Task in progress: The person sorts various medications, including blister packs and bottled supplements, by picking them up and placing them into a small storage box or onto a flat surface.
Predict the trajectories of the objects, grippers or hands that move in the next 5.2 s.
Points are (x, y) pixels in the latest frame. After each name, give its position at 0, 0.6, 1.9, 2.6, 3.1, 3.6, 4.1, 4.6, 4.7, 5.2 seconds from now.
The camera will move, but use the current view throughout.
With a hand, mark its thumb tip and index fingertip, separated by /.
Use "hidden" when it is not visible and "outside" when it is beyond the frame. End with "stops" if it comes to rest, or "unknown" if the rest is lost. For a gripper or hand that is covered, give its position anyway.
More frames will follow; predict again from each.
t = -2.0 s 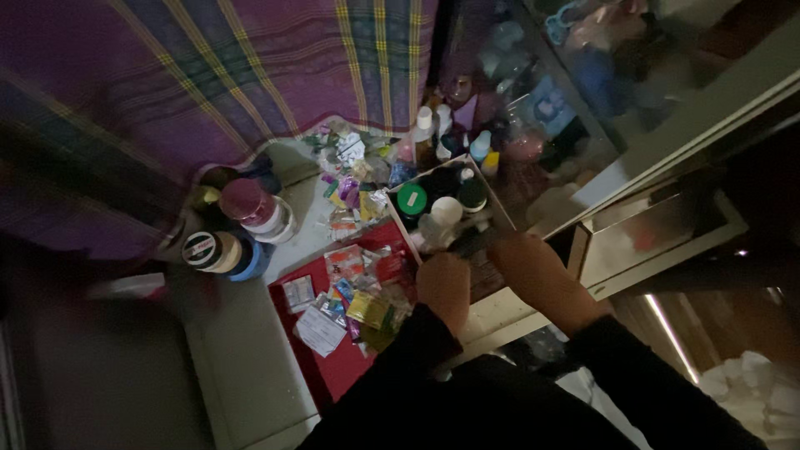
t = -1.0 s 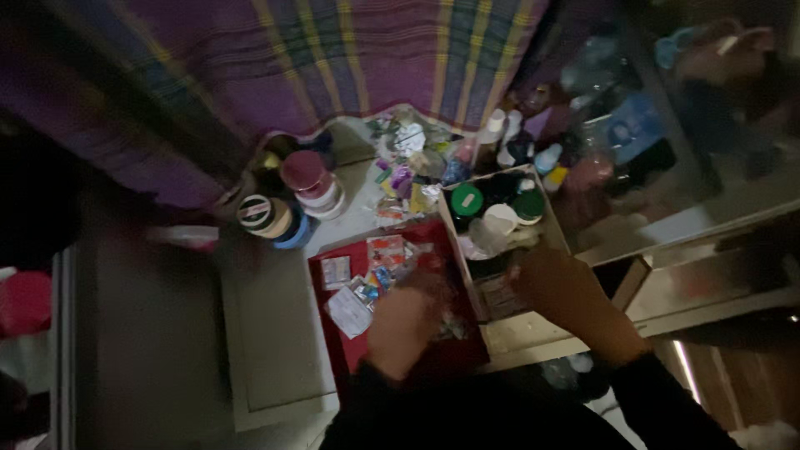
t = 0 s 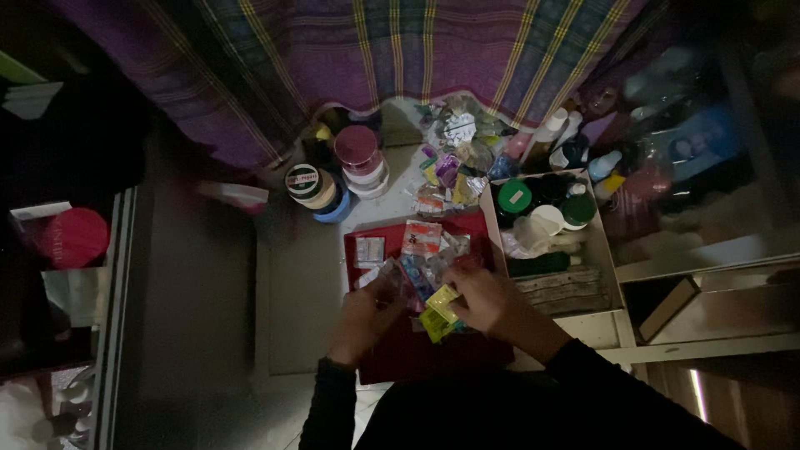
purple medicine strip: (410, 285) (411, 289) (453, 265) (497, 244) (490, 257) (481, 261) (478, 256) (451, 314) (452, 323) hidden
large blue blister pack: hidden hidden hidden hidden hidden (392, 291) (362, 287) (382, 298) (389, 304) (438, 299)
white blister pack with teal print: hidden hidden hidden hidden hidden (377, 252) (367, 259) (368, 255) (377, 259) (369, 270)
orange and white sachet: (422, 238) (422, 238) (429, 248) hidden hidden hidden hidden hidden (438, 297) hidden
left hand: (404, 299)/(393, 294) (389, 289)/(382, 278) (415, 266)/(415, 265) (414, 276)/(404, 267) (408, 270)/(397, 265) (361, 276)/(355, 266) (335, 278)/(329, 266) (345, 274)/(349, 271) (353, 275)/(353, 273) (352, 287)/(339, 280)
right hand: (452, 309)/(450, 283) (437, 292)/(438, 269) (475, 262)/(474, 254) (517, 246)/(513, 241) (513, 259)/(511, 255) (502, 260)/(499, 261) (498, 255)/(493, 248) (453, 309)/(451, 297) (448, 297)/(451, 275) (447, 302)/(449, 281)

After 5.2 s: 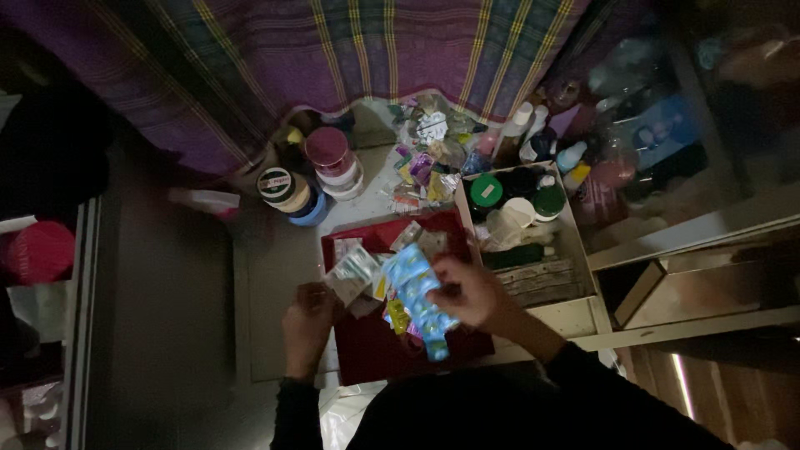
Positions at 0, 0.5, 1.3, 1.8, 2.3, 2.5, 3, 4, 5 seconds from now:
large blue blister pack: (420, 297) (513, 254) (535, 273) (552, 276) (552, 276) (552, 276) (552, 276) (552, 276) hidden
green blister pack: hidden hidden hidden hidden hidden hidden (385, 273) (431, 300) (536, 268)
red blister pack: hidden hidden (455, 255) (452, 268) (450, 282) (449, 288) (447, 287) hidden (452, 257)
left hand: (335, 291)/(323, 286) (482, 274)/(478, 252) (515, 290)/(508, 278) (379, 291)/(359, 261) (398, 294)/(368, 264) (388, 282)/(381, 273) (359, 262)/(356, 260) (406, 250)/(404, 245) (518, 305)/(514, 293)
right hand: (429, 300)/(430, 279) (538, 251)/(543, 230) (555, 262)/(561, 243) (435, 267)/(440, 257) (430, 272)/(434, 245) (431, 257)/(438, 230) (446, 248)/(451, 235) (430, 268)/(421, 241) (582, 276)/(596, 274)

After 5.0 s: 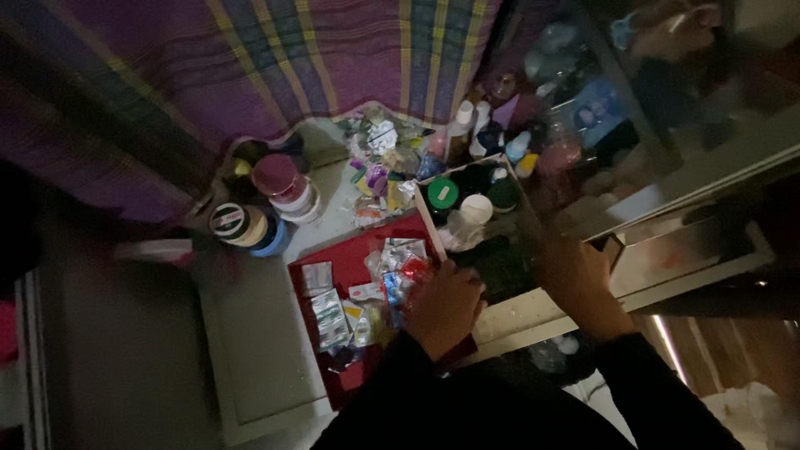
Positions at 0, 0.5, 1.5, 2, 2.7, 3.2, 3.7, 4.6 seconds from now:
green blister pack: (498, 265) (521, 264) (521, 264) (521, 264) (521, 264) (521, 264) (521, 264) hidden
silver blister pack of pills: hidden hidden hidden (375, 283) (350, 255) (397, 297) (396, 289) (490, 260)
red blister pack: (414, 269) (410, 297) (395, 310) (382, 318) (355, 334) stops
left hand: (485, 305)/(480, 294) (383, 296)/(369, 294) (354, 303)/(343, 291) (361, 293)/(369, 281) (324, 282)/(328, 277) (370, 279)/(373, 277) (382, 282)/(379, 267) (444, 260)/(445, 243)
right hand: (542, 264)/(554, 260) (414, 277)/(419, 263) (395, 281)/(396, 271) (384, 265)/(381, 261) (392, 264)/(396, 251) (411, 279)/(404, 258) (416, 273)/(425, 257) (515, 235)/(509, 229)

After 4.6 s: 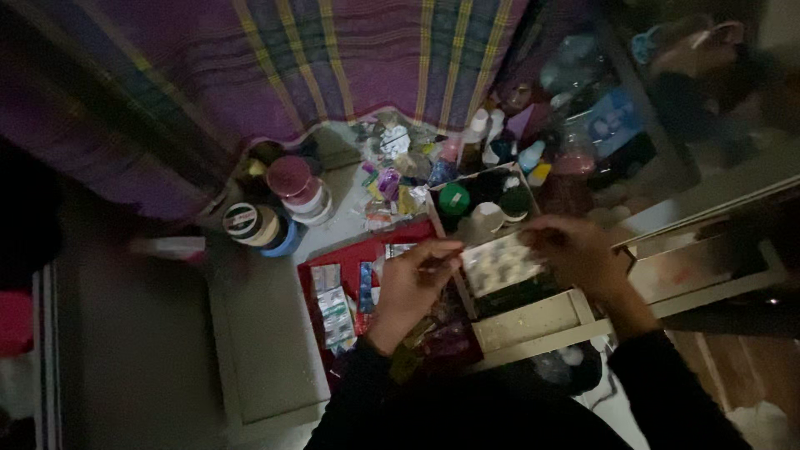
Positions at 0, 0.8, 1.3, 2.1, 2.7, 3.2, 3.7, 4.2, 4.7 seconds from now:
silver blister pack of pills: (501, 264) (495, 285) (496, 289) (493, 292) (490, 295) hidden hidden hidden hidden
silver foil strip with dark green edge: hidden hidden (406, 265) (404, 258) (390, 259) (388, 252) (388, 259) (408, 259) (520, 275)
left hand: (456, 262)/(457, 245) (418, 266)/(419, 255) (381, 275)/(373, 265) (397, 304)/(373, 276) (351, 282)/(341, 274) (360, 275)/(322, 277) (355, 278)/(355, 273) (377, 273)/(376, 272) (498, 286)/(494, 245)
right hand: (527, 240)/(520, 233) (504, 274)/(510, 257) (505, 276)/(510, 257) (407, 245)/(406, 250) (416, 236)/(415, 227) (420, 234)/(418, 228) (416, 239)/(413, 232) (426, 255)/(424, 244) (534, 270)/(550, 242)

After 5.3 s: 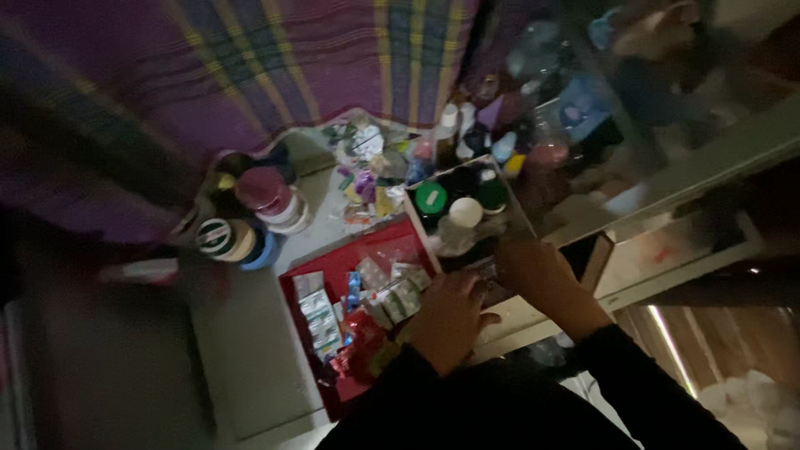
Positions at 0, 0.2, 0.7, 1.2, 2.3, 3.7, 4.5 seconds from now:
white blister pack with teal print: (320, 321) (320, 321) (315, 331) (315, 322) (229, 341) (297, 321) (299, 325)
white and yellow sachet: hidden hidden hidden hidden (328, 330) (333, 308) (320, 327)
left hand: (500, 322)/(478, 293) (497, 329)/(477, 298) (318, 318)/(303, 306) (318, 322)/(301, 296) (225, 337)/(236, 338) (297, 317)/(303, 307) (301, 328)/(320, 307)
right hand: (499, 271)/(510, 259) (491, 276)/(505, 264) (434, 282)/(435, 268) (370, 321)/(365, 306) (329, 325)/(318, 285) (325, 292)/(323, 286) (407, 353)/(407, 331)

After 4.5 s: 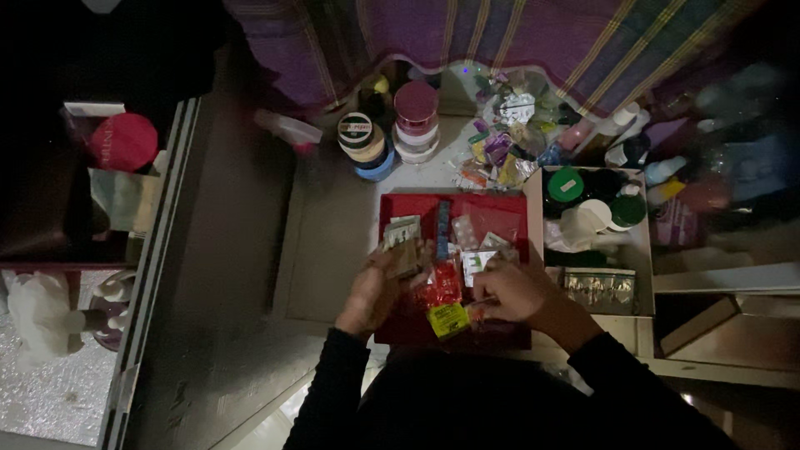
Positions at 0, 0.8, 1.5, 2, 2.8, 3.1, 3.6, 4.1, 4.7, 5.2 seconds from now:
purple medicine strip: hidden (444, 259) (458, 249) (444, 269) (450, 250) (460, 246) (461, 254) (407, 251) (382, 254) (413, 260)
white and yellow sachet: (408, 256) (422, 268) (436, 280) hidden hidden hidden hidden hidden hidden hidden
white blister pack with lime stripe: (479, 265) (479, 265) (479, 265) (479, 265) (479, 265) (479, 265) (479, 265) (479, 265) (474, 250) (459, 244)
left hand: (395, 248)/(416, 239) (407, 243)/(442, 239) (408, 245)/(446, 242) (416, 248)/(454, 250) (428, 241)/(447, 241) (429, 245)/(443, 242) (447, 253)/(456, 249) (392, 244)/(418, 231) (349, 236)/(392, 231) (416, 249)/(414, 230)
right hand: (478, 320)/(485, 300) (464, 246)/(462, 240) (477, 232)/(472, 224) (453, 246)/(450, 236) (457, 247)/(464, 237) (467, 239)/(475, 225) (466, 246)/(475, 243) (494, 242)/(490, 231) (488, 244)/(490, 243) (476, 238)/(473, 234)

